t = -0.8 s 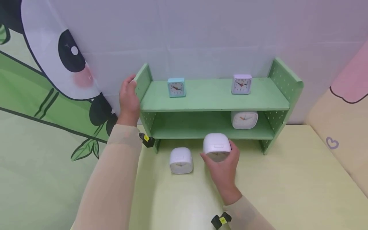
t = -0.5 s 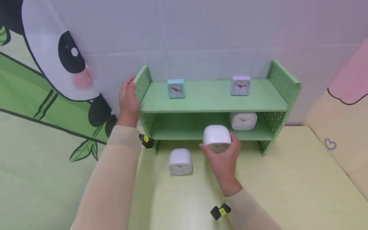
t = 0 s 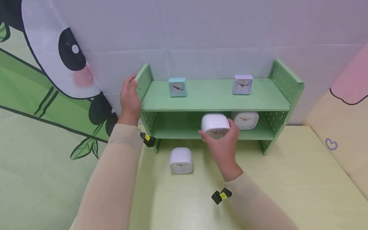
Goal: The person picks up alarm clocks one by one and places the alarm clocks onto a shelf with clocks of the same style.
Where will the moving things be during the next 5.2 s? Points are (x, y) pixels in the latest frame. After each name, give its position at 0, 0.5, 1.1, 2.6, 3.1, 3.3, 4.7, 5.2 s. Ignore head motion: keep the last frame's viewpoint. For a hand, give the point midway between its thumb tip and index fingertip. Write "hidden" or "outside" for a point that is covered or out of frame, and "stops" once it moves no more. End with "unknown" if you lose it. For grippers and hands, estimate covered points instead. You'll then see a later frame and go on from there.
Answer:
white rounded alarm clock: (216, 126) (210, 121) (208, 117) (208, 120) stops
left hand: (131, 77) (130, 77) (130, 77) (130, 77) (130, 77) (130, 76) (157, 150) (168, 156)
right hand: (209, 125) (204, 118) (202, 111) (218, 119) (293, 78) (299, 70) (291, 74) (289, 77)

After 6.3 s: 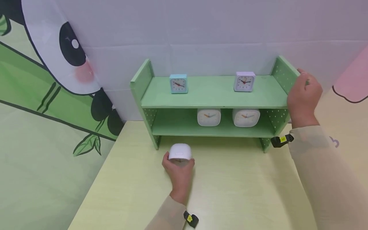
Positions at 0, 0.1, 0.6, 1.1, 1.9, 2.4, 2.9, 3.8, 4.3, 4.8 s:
white rounded alarm clock: (180, 156) (180, 156) (180, 155) (177, 147) (168, 135) (168, 130) (169, 127) (173, 120) (175, 118) (175, 117)
left hand: (176, 155) (177, 155) (176, 154) (172, 147) (163, 135) (163, 129) (165, 126) (168, 120) (170, 117) (171, 115)

